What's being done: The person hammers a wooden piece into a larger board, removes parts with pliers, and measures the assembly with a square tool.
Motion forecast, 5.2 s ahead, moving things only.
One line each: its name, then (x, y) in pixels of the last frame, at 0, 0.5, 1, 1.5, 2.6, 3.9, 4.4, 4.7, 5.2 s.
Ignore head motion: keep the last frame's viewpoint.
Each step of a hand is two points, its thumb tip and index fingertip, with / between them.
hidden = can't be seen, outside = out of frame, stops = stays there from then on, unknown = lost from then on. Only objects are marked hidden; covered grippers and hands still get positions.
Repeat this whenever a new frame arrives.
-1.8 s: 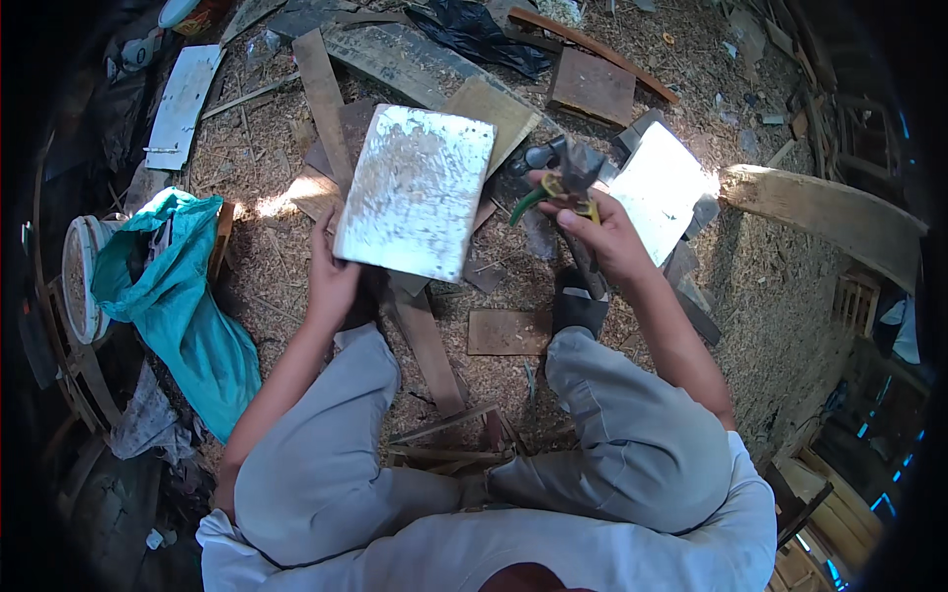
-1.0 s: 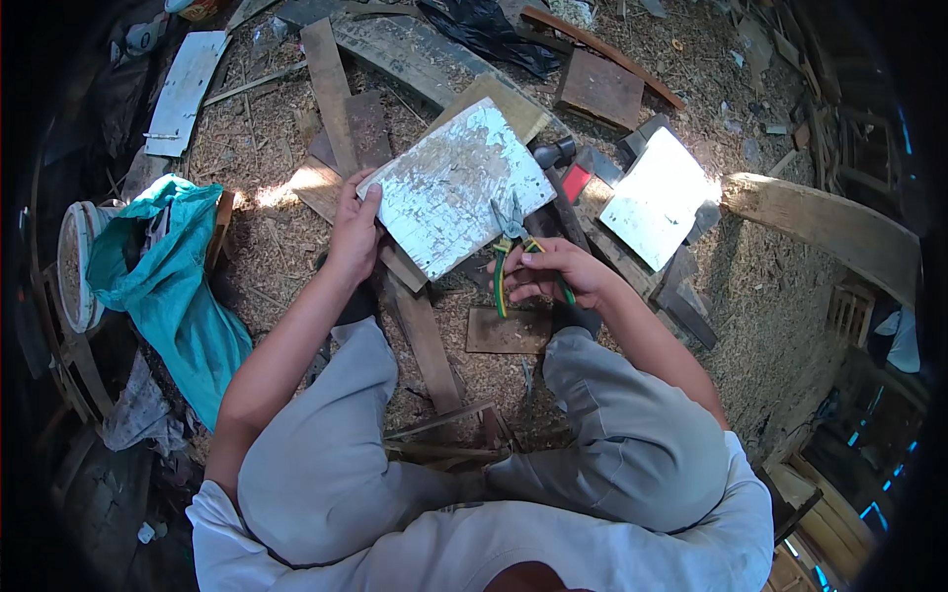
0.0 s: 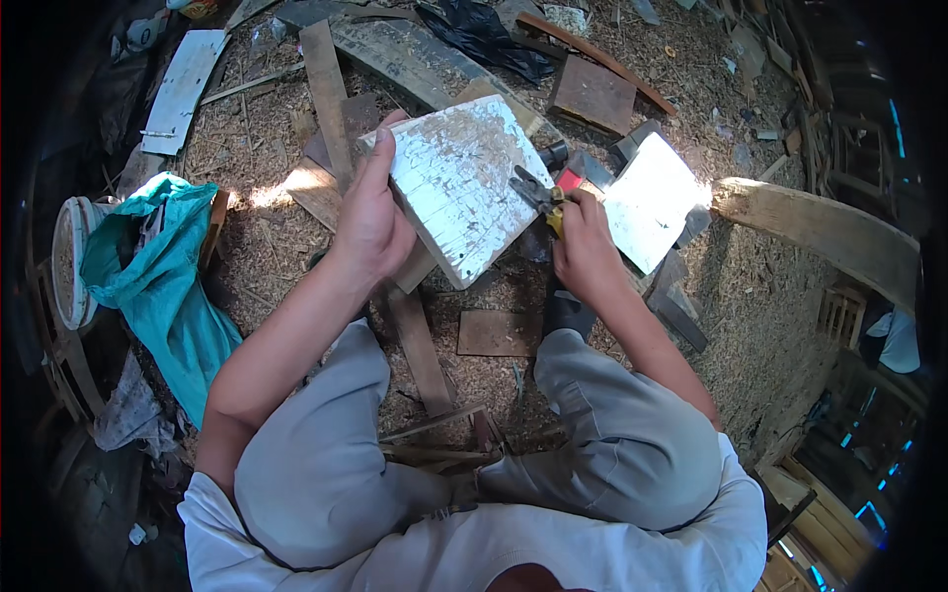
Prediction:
weathered white board with peeling paint: (462, 186) (466, 187) (464, 185) (472, 183) (485, 137) (517, 151) (511, 149) (516, 149) (523, 154)
pliers with green and yellow handles: (550, 204) (549, 205) (540, 202) (538, 206) (542, 163) (565, 193) (559, 188) (563, 186) (570, 186)
left hand: (384, 126)/(413, 112) (385, 131)/(415, 118) (381, 133)/(412, 120) (397, 140)/(410, 138) (430, 111)/(404, 100) (441, 107)/(426, 97) (439, 105)/(424, 96) (443, 111)/(428, 100) (454, 131)/(428, 122)
right hand: (568, 234)/(569, 207) (554, 233)/(568, 213) (548, 229)/(562, 209) (542, 225)/(560, 210) (563, 191)/(580, 180) (565, 226)/(579, 216) (554, 225)/(585, 206) (566, 228)/(593, 207) (555, 218)/(590, 204)

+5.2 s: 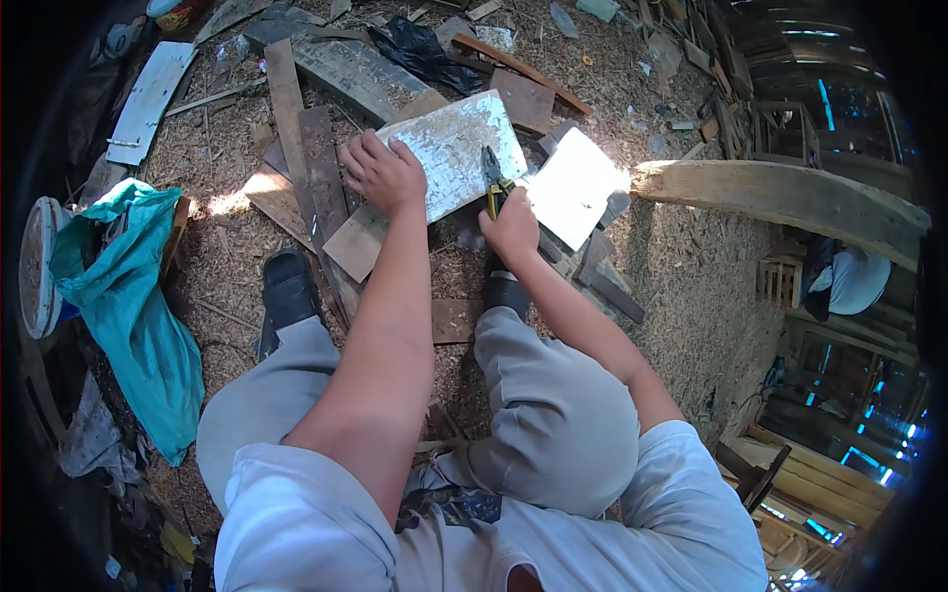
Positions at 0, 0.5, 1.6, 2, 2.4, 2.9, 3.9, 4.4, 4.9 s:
weathered white board with peeling paint: (453, 152) (452, 153) (452, 159) (449, 161) (443, 162) (446, 162) (440, 151) (427, 153) (418, 171)
pliers with green and yellow handles: (496, 181) (497, 181) (494, 184) (497, 183) (496, 185) (502, 187) (499, 170) (497, 184) (486, 223)
left hand: (394, 135)/(372, 128) (399, 134)/(375, 126) (396, 136)/(374, 125) (396, 138)/(373, 127) (392, 136)/(370, 127) (394, 138)/(371, 128) (377, 127)/(359, 123) (374, 127)/(354, 126) (385, 175)/(343, 179)
right hand: (484, 210)/(515, 195) (491, 206)/(509, 199) (492, 214)/(504, 210) (486, 216)/(499, 212) (482, 214)/(496, 213) (485, 216)/(496, 212) (468, 205)/(496, 203) (462, 211)/(488, 208) (468, 236)/(474, 228)

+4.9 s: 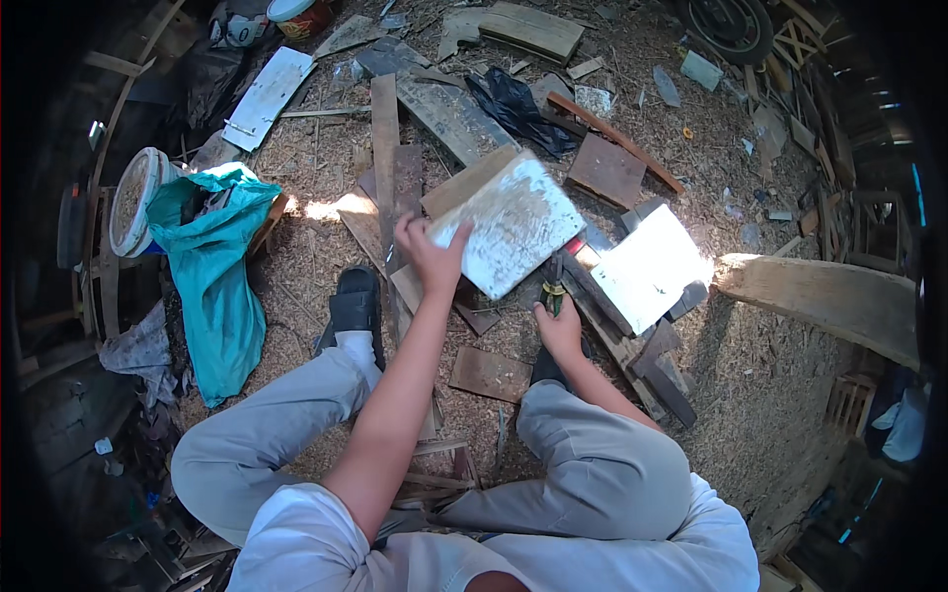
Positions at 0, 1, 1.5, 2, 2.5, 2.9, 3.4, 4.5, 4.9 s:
weathered white board with peeling paint: (507, 223) (398, 138) (416, 90) stops
pliers with green and yellow handles: (552, 290) (521, 313) stops
hammer with dark handle: (579, 274) (571, 258) (561, 276) (550, 318) (556, 319) (560, 331) stops
try square with red handle: (587, 240) (587, 240) (587, 240) (592, 240) (541, 234) (524, 234) (543, 245) (93, 423) (160, 308)
white board with chipped corner: (649, 268) (649, 268) (649, 268) (649, 268) (649, 268) (649, 268) (643, 267) outside (525, 272)
left hand: (470, 221)/(431, 215) (391, 180)/(387, 168) (534, 219)/(531, 201) (585, 246)/(589, 211) (523, 239)/(508, 218) (516, 251)/(505, 233) (536, 262)/(530, 254) (74, 466)/(139, 386) (182, 259)/(310, 321)
right hand: (541, 298)/(551, 291) (577, 281)/(589, 263) (574, 306)/(582, 286) (558, 342)/(565, 325) (580, 326)/(589, 318) (641, 290)/(667, 289) (650, 276)/(686, 291) outside/(783, 564) (641, 310)/(586, 272)

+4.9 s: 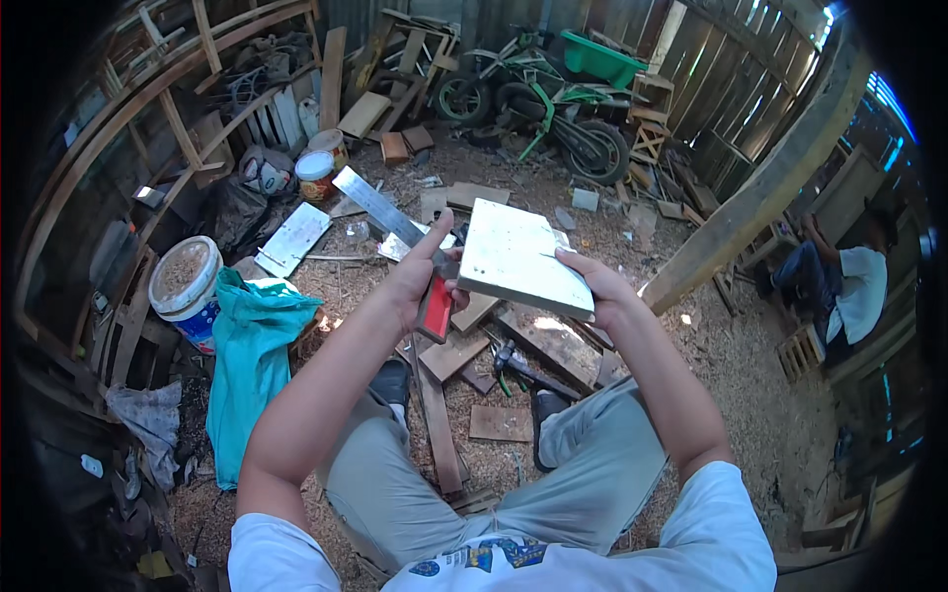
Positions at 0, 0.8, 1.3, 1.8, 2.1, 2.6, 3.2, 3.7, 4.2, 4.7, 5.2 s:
try square with red handle: (409, 234) (476, 246) (521, 312) (535, 256) (649, 212) (600, 244) (512, 272) (493, 275) (480, 254) (509, 216) (542, 194)
white board with chipped corner: (521, 259) (490, 238) (531, 302) (480, 367) (447, 336) (450, 212) (464, 219) (457, 214) (428, 194) (434, 182) (418, 163)
left hand: (448, 212)/(471, 248) (489, 265)/(478, 248) (511, 314)/(512, 284) (490, 338)/(481, 256) (442, 284)/(421, 247) (421, 230)/(428, 225) (449, 220)/(445, 214) (462, 223)/(441, 212) (433, 204)/(418, 194) (377, 192)/(416, 180) (369, 186)/(396, 163)
right hand: (559, 247)/(541, 255) (562, 242)/(562, 223) (525, 301)/(514, 290) (554, 246)/(550, 238) (655, 205)/(650, 202) (610, 229)/(598, 228) (523, 257)/(536, 256) (509, 261)/(523, 270) (505, 290)/(494, 288) (539, 257)/(527, 252) (566, 247)/(555, 239)

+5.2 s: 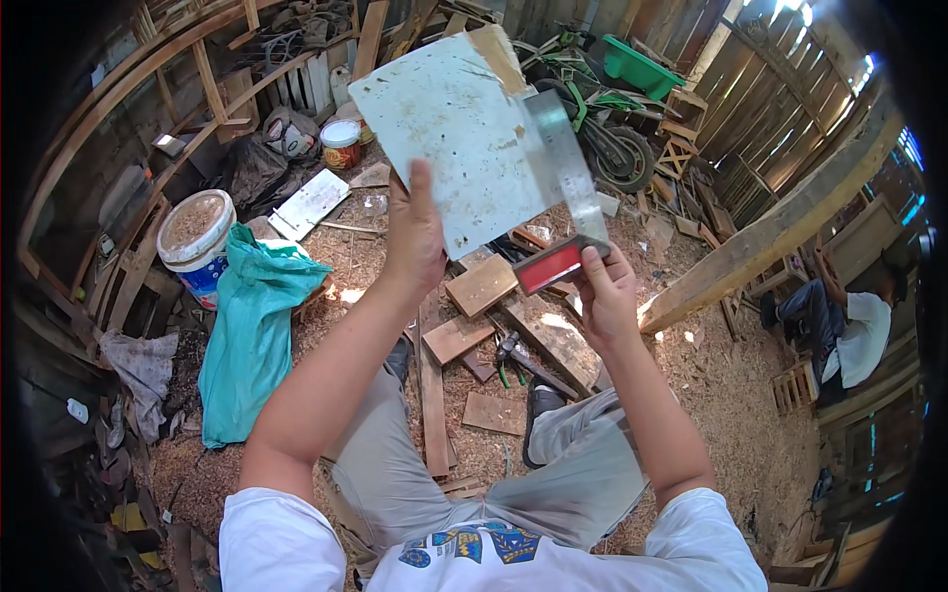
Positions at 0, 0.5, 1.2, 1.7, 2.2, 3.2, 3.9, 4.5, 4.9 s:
try square with red handle: (575, 189) (575, 193) (574, 219) (571, 225) (557, 244) (607, 247) (599, 221) (523, 235) (494, 253)
white board with chipped corner: (456, 141) (497, 149) (511, 311) (513, 334) (507, 336) (503, 200) (504, 177) (496, 164) (503, 180)
left hand: (407, 155)/(433, 138) (468, 180)/(451, 151) (500, 282)/(501, 257) (474, 309)/(505, 270) (462, 282)/(478, 238) (510, 244)/(519, 232) (502, 243)/(504, 210) (486, 243)/(482, 203) (502, 242)/(491, 204)
right hand: (591, 244)/(581, 236) (590, 243)/(582, 231) (626, 233)/(614, 229) (628, 230)/(613, 226) (613, 238)/(597, 237) (597, 233)/(597, 231) (601, 277)/(621, 259) (563, 303)/(548, 282) (548, 315)/(526, 297)

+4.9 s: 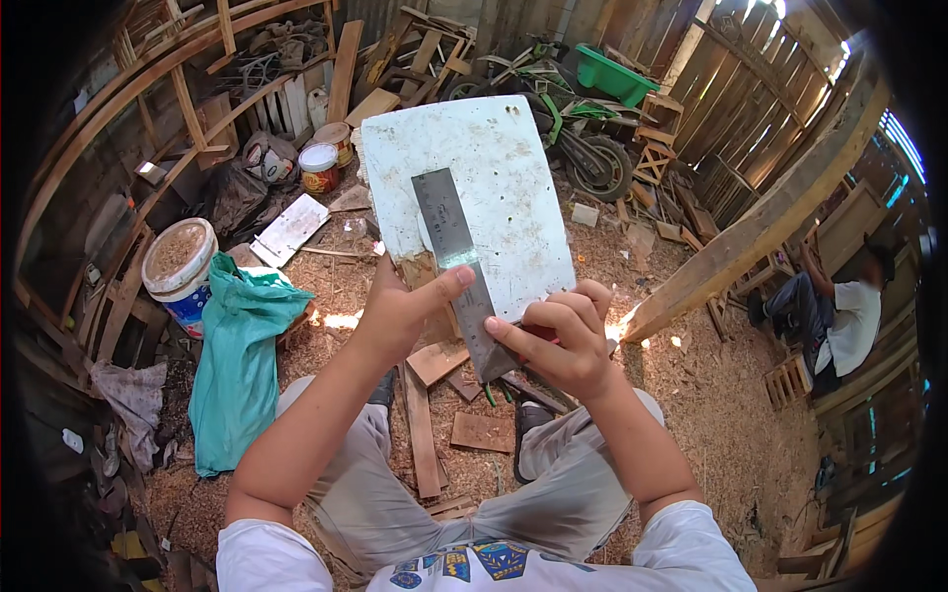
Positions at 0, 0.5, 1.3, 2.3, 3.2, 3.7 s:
try square with red handle: (462, 278) (460, 284) (579, 261) (556, 209) (514, 234) (503, 234)
white board with chipped corner: (468, 204) (462, 216) (469, 253) (448, 216) (436, 183) (430, 183)
left hand: (469, 268)/(458, 228) (454, 246)/(451, 219) (435, 241)/(450, 254) (431, 237)/(443, 229) (457, 259)/(446, 228) (454, 254)/(447, 228)
right hand: (520, 337)/(496, 321) (510, 349)/(513, 309) (586, 270)/(587, 251) (571, 268)/(579, 260) (512, 299)/(507, 290) (506, 303)/(490, 301)

